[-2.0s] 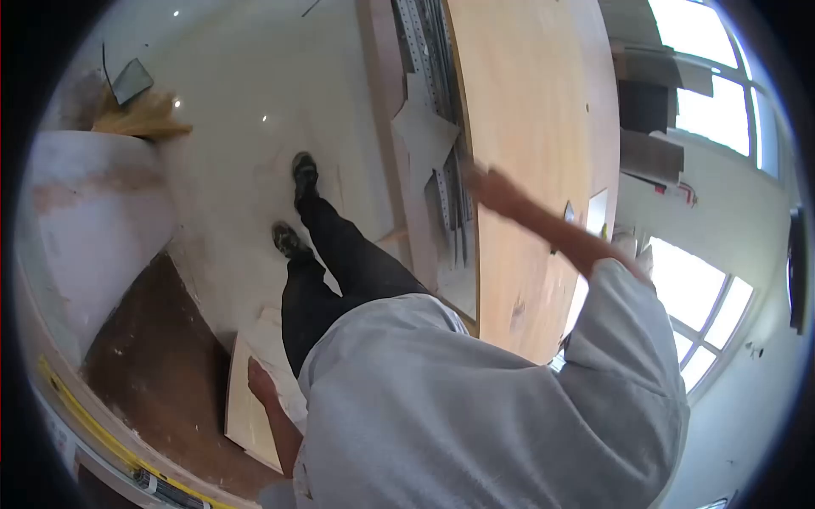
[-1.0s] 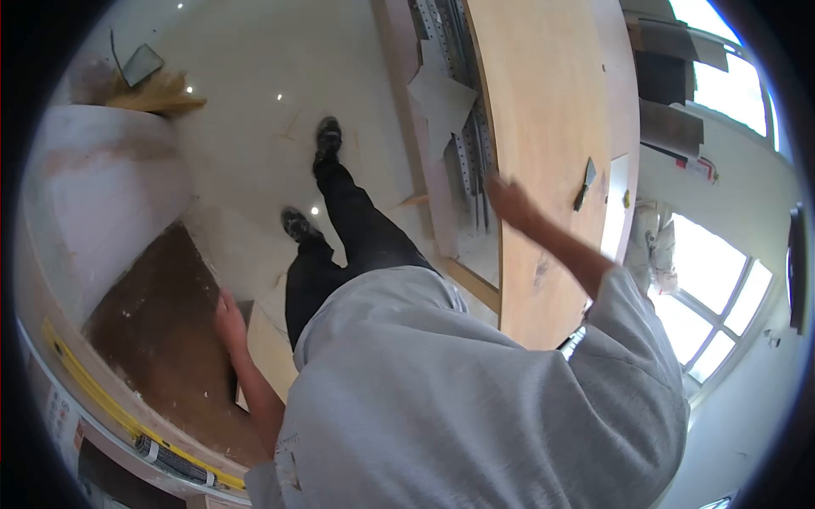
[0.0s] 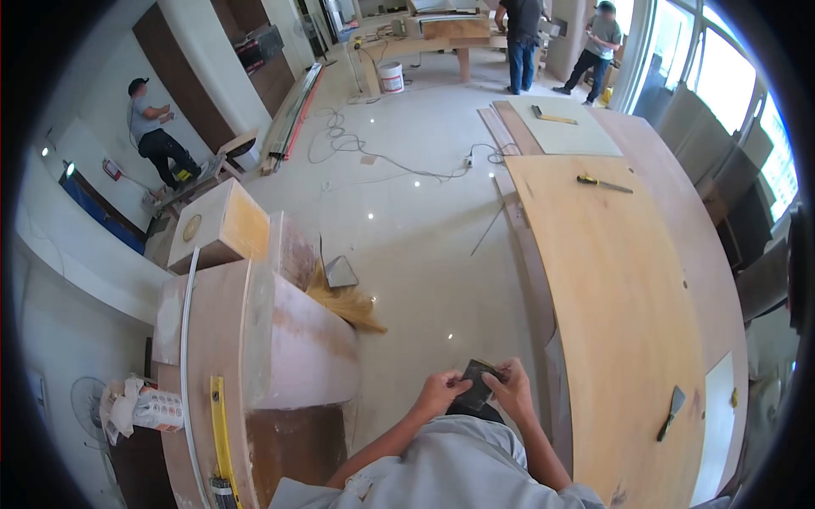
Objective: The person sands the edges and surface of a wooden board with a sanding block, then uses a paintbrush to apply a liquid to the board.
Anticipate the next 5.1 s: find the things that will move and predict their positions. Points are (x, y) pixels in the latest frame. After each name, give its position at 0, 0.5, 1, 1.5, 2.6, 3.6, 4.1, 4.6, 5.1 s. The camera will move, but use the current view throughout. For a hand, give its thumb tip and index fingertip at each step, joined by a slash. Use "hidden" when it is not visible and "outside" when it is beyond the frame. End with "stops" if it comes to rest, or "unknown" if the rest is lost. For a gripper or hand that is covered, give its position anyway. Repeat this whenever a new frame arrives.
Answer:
dark sandpaper pad: (479, 384) (471, 289) (460, 213) (450, 169) (494, 164) (523, 223) (521, 227) (520, 213) (517, 205)
left hand: (471, 381)/(468, 382) (465, 291)/(464, 291) (451, 201)/(451, 206) (453, 162)/(452, 168) (492, 124)/(493, 130) (538, 185)/(549, 195) (535, 185)/(546, 195) unknown
right hand: (487, 376)/(495, 368) (479, 291)/(480, 277) (470, 202)/(471, 201) (458, 160)/(458, 157) (488, 154)/(501, 171) (528, 233)/(536, 231) (526, 237)/(537, 245) (520, 219)/(529, 221) (515, 212)/(523, 224)

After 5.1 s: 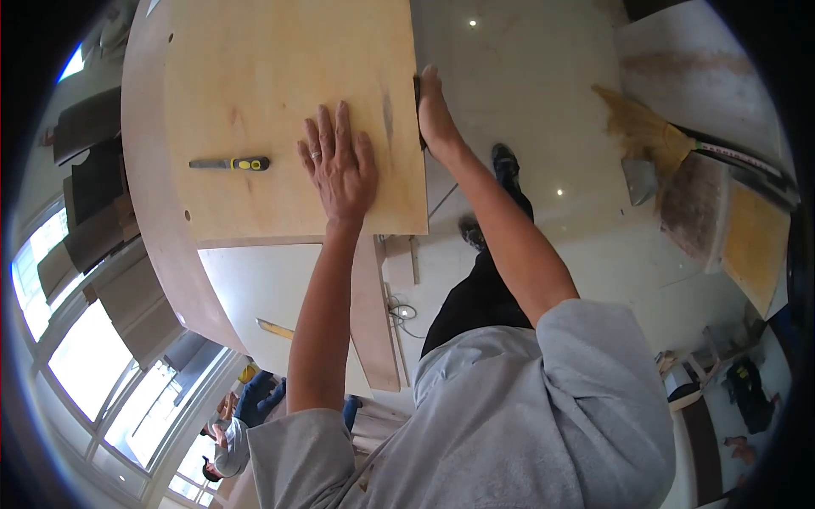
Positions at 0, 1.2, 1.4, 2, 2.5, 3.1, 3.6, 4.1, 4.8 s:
dark sandpaper pad: (419, 111) (403, 37) (425, 123) (416, 161) (408, 56) (418, 73) outside outside outside
left hand: (362, 135)/(341, 105) (361, 133)/(340, 105) (359, 133)/(339, 105) (376, 5)/outside (371, 6)/outside (370, 5)/outside (372, 7)/outside outside unknown
right hand: (433, 70)/(414, 74) (391, 9)/(425, 17) (400, 110)/(437, 94) (422, 120)/(418, 117) (416, 25)/(402, 24) (416, 42)/(411, 39) outside outside outside

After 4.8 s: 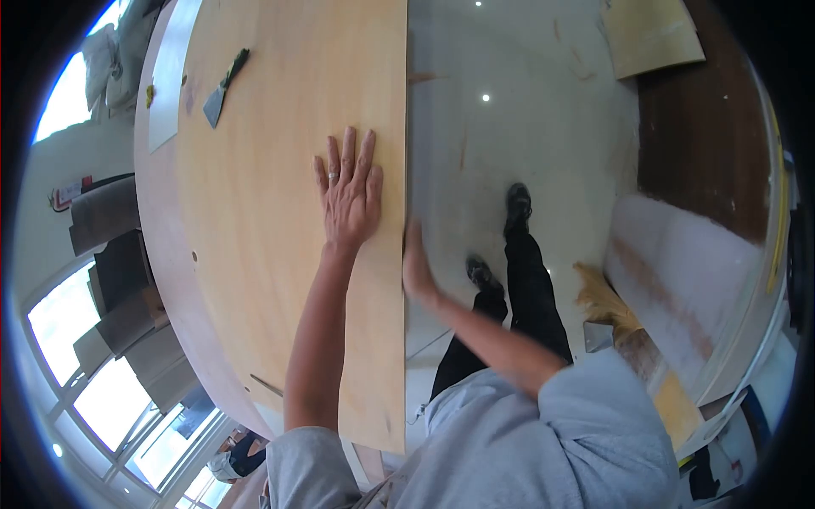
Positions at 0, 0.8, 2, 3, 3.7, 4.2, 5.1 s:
dark sandpaper pad: (406, 252) (408, 104) outside outside outside outside (360, 315)
right hand: (413, 230)/(396, 216) (412, 74)/(394, 73) outside outside (387, 20)/(361, 15) (376, 3)/outside (378, 320)/(358, 327)

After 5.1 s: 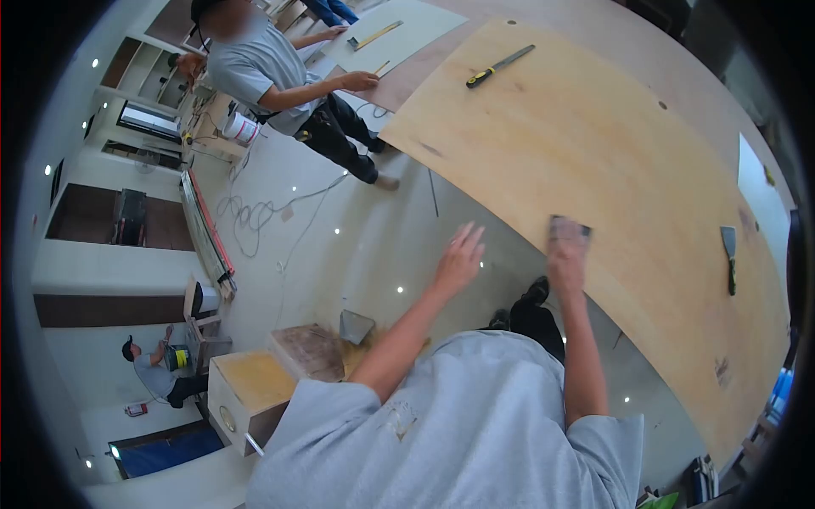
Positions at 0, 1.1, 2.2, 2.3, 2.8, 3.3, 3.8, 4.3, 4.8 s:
dark sandpaper pad: (570, 234) (675, 240) (585, 134) (575, 147) (504, 93) (519, 77) (508, 92) (447, 114) (426, 96)
metal file with yellow-black handle: (499, 66) (499, 66) (543, 89) (560, 99) (594, 119) stops
left hand: (481, 248)/(479, 228) (456, 147)/(444, 124) (521, 98)/(515, 81) (538, 105)/(533, 88) (456, 98)/(461, 87) (436, 112)/(439, 95) (435, 109)/(437, 92) (418, 118)/(416, 100) (399, 145)/(396, 130)
right hand: (560, 244)/(561, 221) (663, 242)/(673, 225) (569, 141)/(579, 129) (562, 152)/(574, 140) (497, 104)/(497, 87) (507, 83)/(514, 70) (493, 102)/(500, 88) (447, 122)/(443, 105) (423, 109)/(417, 95)

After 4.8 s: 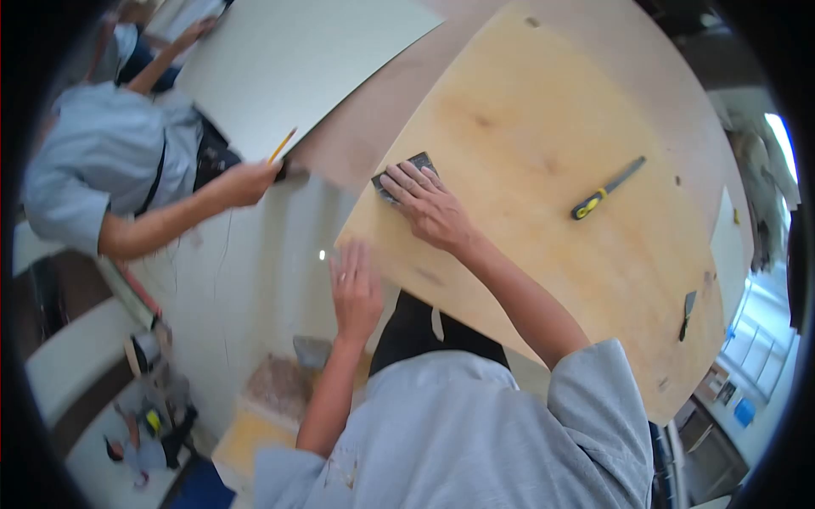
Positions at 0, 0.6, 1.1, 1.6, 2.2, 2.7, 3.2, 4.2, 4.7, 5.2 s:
dark sandpaper pad: (405, 179) (612, 125) (563, 66) (552, 60) (528, 32) (528, 24) (591, 70) (665, 171) (669, 170) (688, 214)
left hand: (374, 274)/(363, 245) (450, 163)/(450, 127) stops
right hand: (404, 206)/(389, 176) (598, 126)/(605, 111) (547, 71)/(555, 52) (550, 68)/(556, 49) (512, 36)/(519, 19) (512, 26)/(518, 9) (569, 66)/(590, 57) (653, 173)/(666, 162) (659, 165)/(669, 157) (680, 210)/(687, 202)

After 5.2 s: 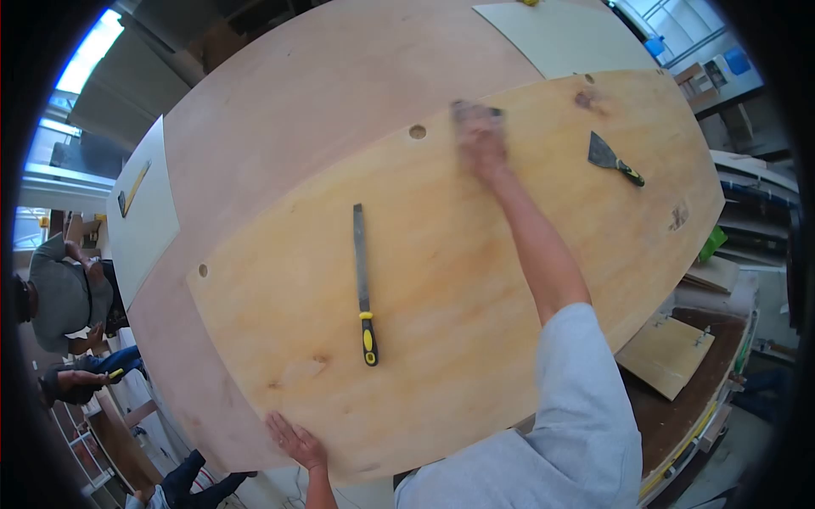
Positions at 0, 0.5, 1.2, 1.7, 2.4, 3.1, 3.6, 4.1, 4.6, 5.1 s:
dark sandpaper pad: (478, 118) (455, 126) (498, 201) (468, 305) (513, 345) (513, 348) (508, 365) (501, 353) (284, 432) (243, 461)
metal file with yellow-black handle: (363, 286) (363, 286) (363, 286) (363, 286) (359, 299) (250, 418) (228, 420) (227, 428) (220, 434) (221, 460)
left hand: (296, 428)/(274, 414) (297, 427)/(275, 414) (297, 427)/(275, 414) (296, 427)/(274, 414) (400, 359)/(359, 342) (277, 445)/(266, 436) (252, 441)/(245, 431) (262, 452)/(250, 442) (250, 456)/(239, 447) (262, 471)/(260, 446)
right hand: (465, 133)/(461, 110) (459, 144)/(446, 121) (488, 225)/(484, 194) (472, 322)/(466, 294) (498, 354)/(504, 334) (501, 356)/(506, 336) (495, 369)/(501, 346) (495, 358)/(497, 338) (270, 429)/(275, 411) (262, 458)/(254, 452)

